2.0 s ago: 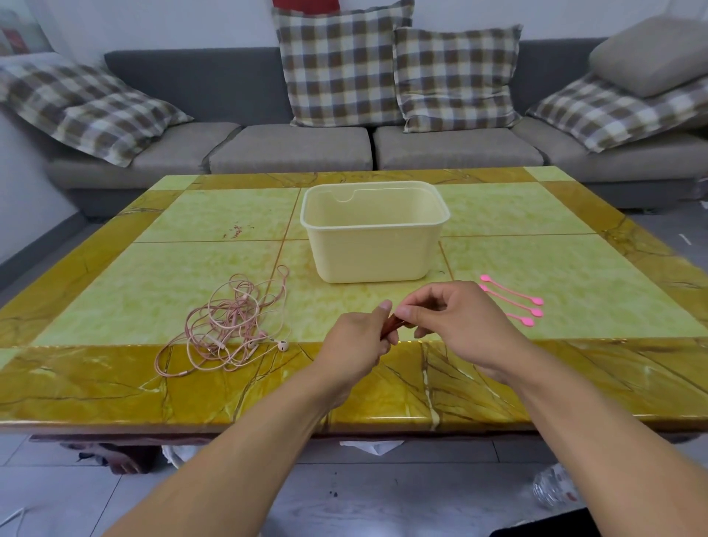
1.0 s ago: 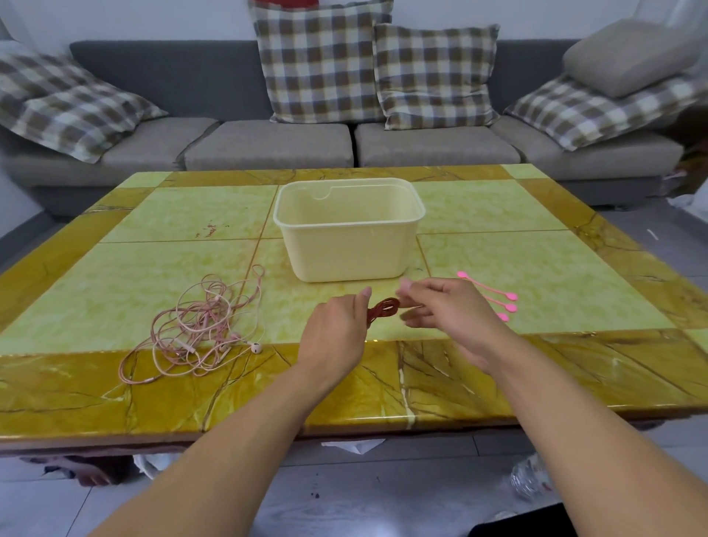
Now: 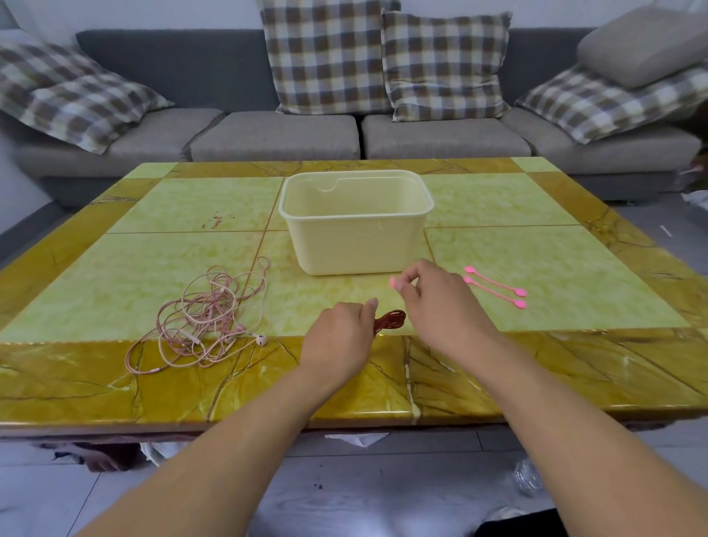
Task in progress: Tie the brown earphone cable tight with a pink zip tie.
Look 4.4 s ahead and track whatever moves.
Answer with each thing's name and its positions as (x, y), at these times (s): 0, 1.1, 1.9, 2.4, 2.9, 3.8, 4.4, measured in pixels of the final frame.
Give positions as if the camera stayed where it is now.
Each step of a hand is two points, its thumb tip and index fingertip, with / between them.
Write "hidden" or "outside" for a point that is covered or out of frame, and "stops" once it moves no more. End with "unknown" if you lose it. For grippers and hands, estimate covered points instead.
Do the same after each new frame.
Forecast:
brown earphone cable: (386, 321) (359, 292) (379, 329) (384, 337) (375, 339) (367, 297) (368, 295)
pink zip tie: (395, 282) (344, 300) (362, 339) (367, 335) (369, 339) (358, 286) (350, 280)
left hand: (373, 295)/(369, 340) (336, 286)/(349, 310) (378, 306)/(360, 347) (382, 312)/(391, 353) (379, 319)/(383, 344) (362, 288)/(373, 288) (360, 283)/(366, 286)
right hand: (401, 279)/(397, 288) (356, 305)/(365, 299) (390, 327)/(378, 321) (381, 318)/(383, 317) (375, 328)/(368, 326) (369, 291)/(379, 276) (372, 292)/(366, 278)

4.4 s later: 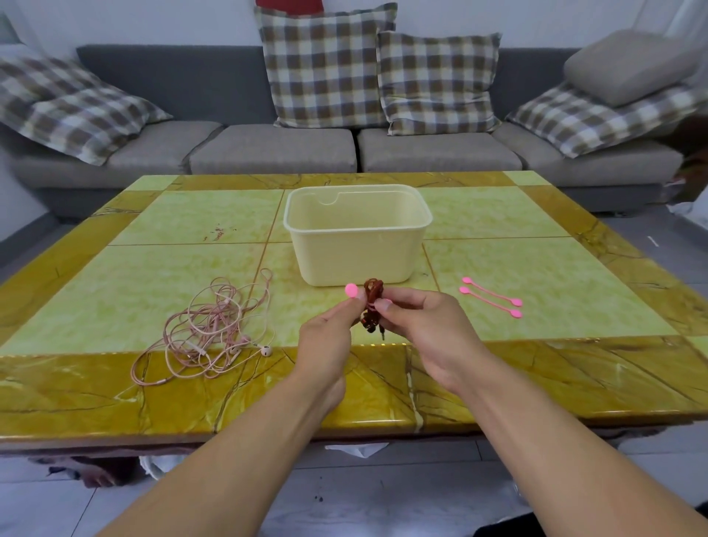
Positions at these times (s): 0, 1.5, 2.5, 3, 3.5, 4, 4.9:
brown earphone cable: (372, 306) (386, 353) (383, 346) (377, 342) (380, 321) (373, 314) (371, 316)
pink zip tie: (358, 292) (375, 333) (380, 329) (379, 325) (371, 310) (372, 319) (367, 325)
left hand: (363, 294)/(369, 297) (371, 336)/(387, 345) (372, 339)/(384, 338) (361, 324)/(369, 330) (362, 313)/(366, 316) (352, 313)/(353, 312) (361, 315)/(372, 317)
right hand: (376, 303)/(370, 289) (376, 336)/(378, 334) (378, 329)/(375, 330) (373, 320)/(376, 311) (369, 327)/(377, 307) (402, 303)/(386, 307) (364, 344)/(371, 293)

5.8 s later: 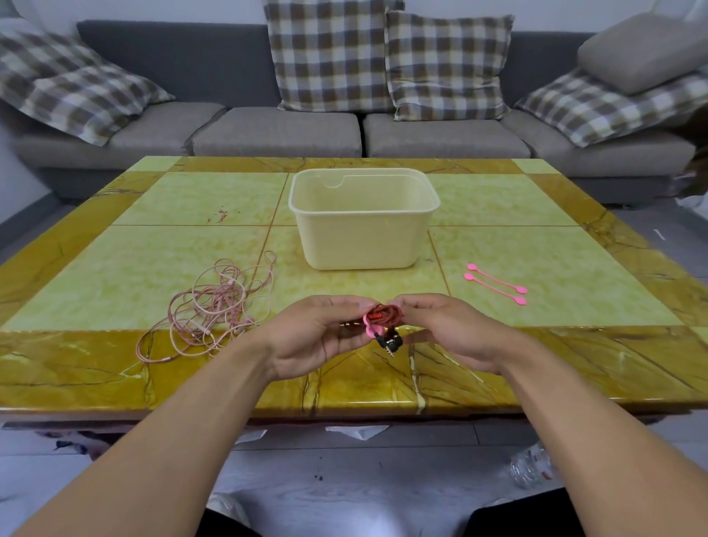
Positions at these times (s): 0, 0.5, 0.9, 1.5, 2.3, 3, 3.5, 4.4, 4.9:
brown earphone cable: (383, 320) (381, 331) (378, 336) (379, 346) (370, 298) (363, 287) (360, 291) (360, 318) (369, 308)
pink zip tie: (371, 326) (366, 332) (361, 337) (370, 339) (362, 297) (361, 290) (358, 296) (349, 299) (372, 287)
left hand: (368, 307)/(385, 313) (367, 313)/(382, 317) (367, 318)/(379, 320) (370, 332)/(379, 335) (360, 295)/(365, 294) (362, 286)/(374, 296) (353, 289)/(365, 287) (355, 307)/(365, 303) (364, 285)/(371, 289)
right hand: (390, 306)/(376, 321) (389, 319)/(370, 335) (388, 326)/(371, 349) (379, 318)/(377, 326) (363, 313)/(385, 315) (372, 305)/(372, 298) (368, 306)/(364, 298) (358, 307)/(355, 305) (374, 283)/(373, 281)

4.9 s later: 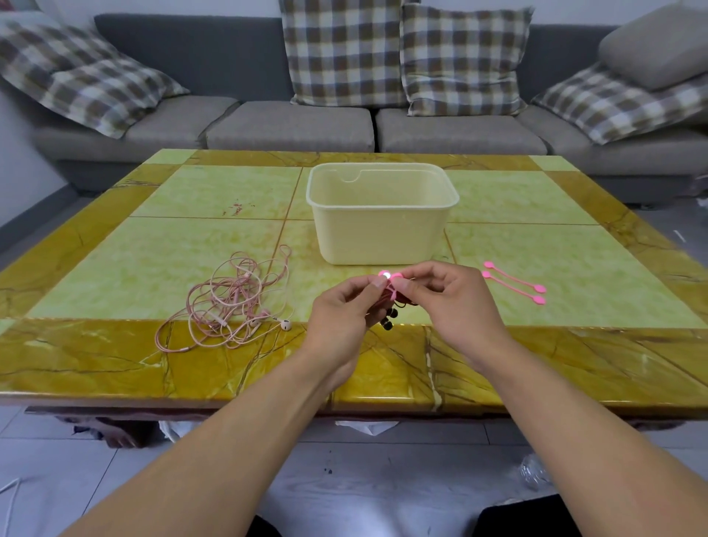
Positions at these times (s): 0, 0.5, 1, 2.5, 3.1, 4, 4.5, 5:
brown earphone cable: (388, 303) (392, 310) (399, 324) (390, 310) (403, 320) (389, 294) (396, 277) (398, 289)
pink zip tie: (392, 282) (397, 289) (400, 301) (406, 305) (415, 299) (402, 289) (397, 291) (408, 294)
left hand: (383, 280)/(389, 284) (387, 289)/(396, 292) (406, 311)/(401, 304) (402, 317)/(393, 298) (399, 309)/(394, 297) (394, 291)/(404, 292) (400, 296)/(404, 279) (398, 292)/(400, 286)
right hand: (394, 278)/(393, 276) (398, 284)/(403, 279) (400, 302)/(403, 297) (403, 308)/(402, 307) (412, 296)/(412, 306) (404, 291)/(404, 282) (412, 289)/(406, 302) (396, 306)/(403, 283)

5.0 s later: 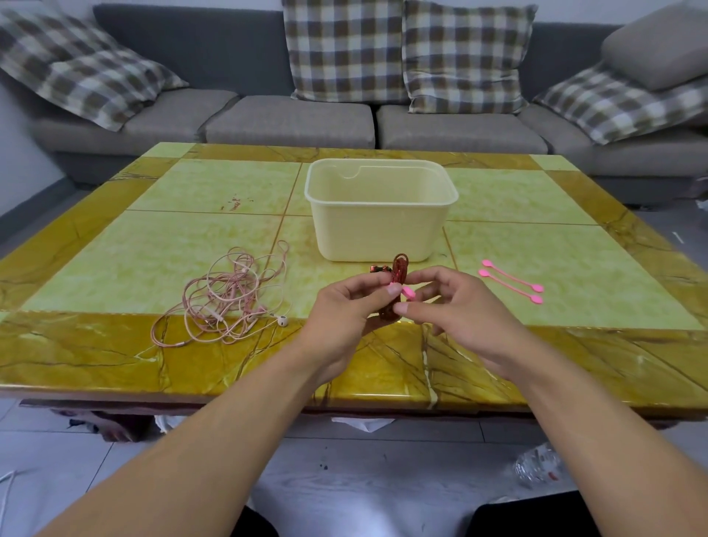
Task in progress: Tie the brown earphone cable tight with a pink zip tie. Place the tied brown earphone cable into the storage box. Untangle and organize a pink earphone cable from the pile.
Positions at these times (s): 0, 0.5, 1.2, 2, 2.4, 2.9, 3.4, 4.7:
brown earphone cable: (395, 286) (393, 280) (379, 190) (372, 227) (336, 219) (372, 230) hidden hidden
pink zip tie: (405, 291) (397, 285) (401, 194) (385, 219) (353, 215) (382, 231) hidden hidden
cream plastic storage box: (379, 210) (379, 210) (379, 210) (385, 209) (392, 221) (384, 205) (380, 211) (380, 211)
pink earphone cable: (221, 298) (221, 298) (221, 298) (221, 298) (221, 298) (221, 298) (221, 298) (256, 286)
pale pink earphone cable: (234, 297) (234, 297) (234, 297) (234, 297) (234, 297) (234, 297) (234, 297) (413, 259)
left hand: (395, 289)/(397, 283) (395, 288)/(391, 278) (348, 230)/(357, 244) (338, 249)/(354, 254) (347, 263)/(356, 270) (337, 220)/(351, 246) (304, 239)/(299, 231) (178, 241)/(199, 249)
right hand: (393, 303)/(400, 281) (400, 285)/(394, 290) (397, 190)/(399, 194) (381, 227)/(385, 221) (350, 221)/(354, 215) (385, 207)/(391, 208) (370, 220)/(366, 210) (451, 231)/(446, 244)

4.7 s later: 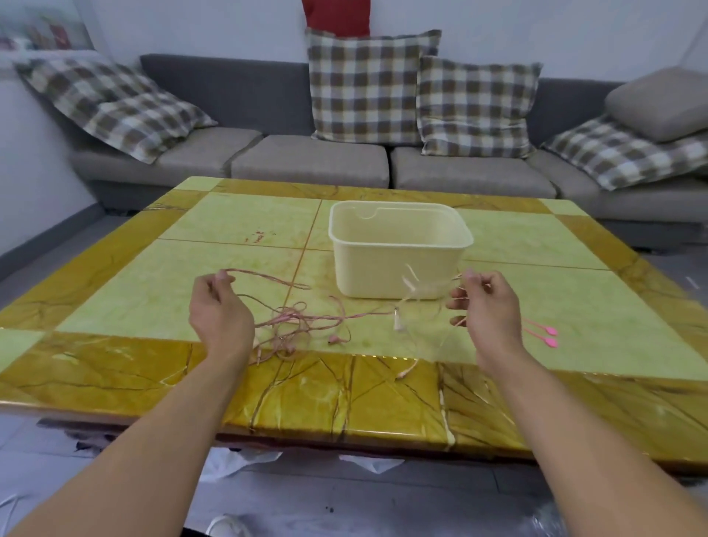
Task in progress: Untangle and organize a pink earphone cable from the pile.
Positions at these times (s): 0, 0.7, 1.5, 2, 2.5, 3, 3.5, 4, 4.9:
pink earphone cable: (281, 318) (284, 336) (267, 340) (275, 337) (270, 337) stops
pale pink earphone cable: (431, 299) (394, 352) (386, 348) (390, 345) (383, 333) (384, 330) (386, 349) (395, 366) (397, 366)
left hand: (214, 273)/(231, 281) (245, 268)/(234, 282) (372, 325)/(378, 322) (381, 339)/(383, 335) (380, 331)/(379, 335) (370, 333)/(369, 333) (371, 335)/(380, 334) (393, 346)/(383, 345) (386, 351)/(373, 340)
right hand: (469, 274)/(464, 286) (391, 356)/(382, 334) (386, 335)/(388, 340) (390, 323)/(392, 333) (377, 340)/(372, 316) (382, 324)/(381, 309) (374, 350)/(388, 338) (376, 364)/(386, 342) (383, 345)/(385, 340)

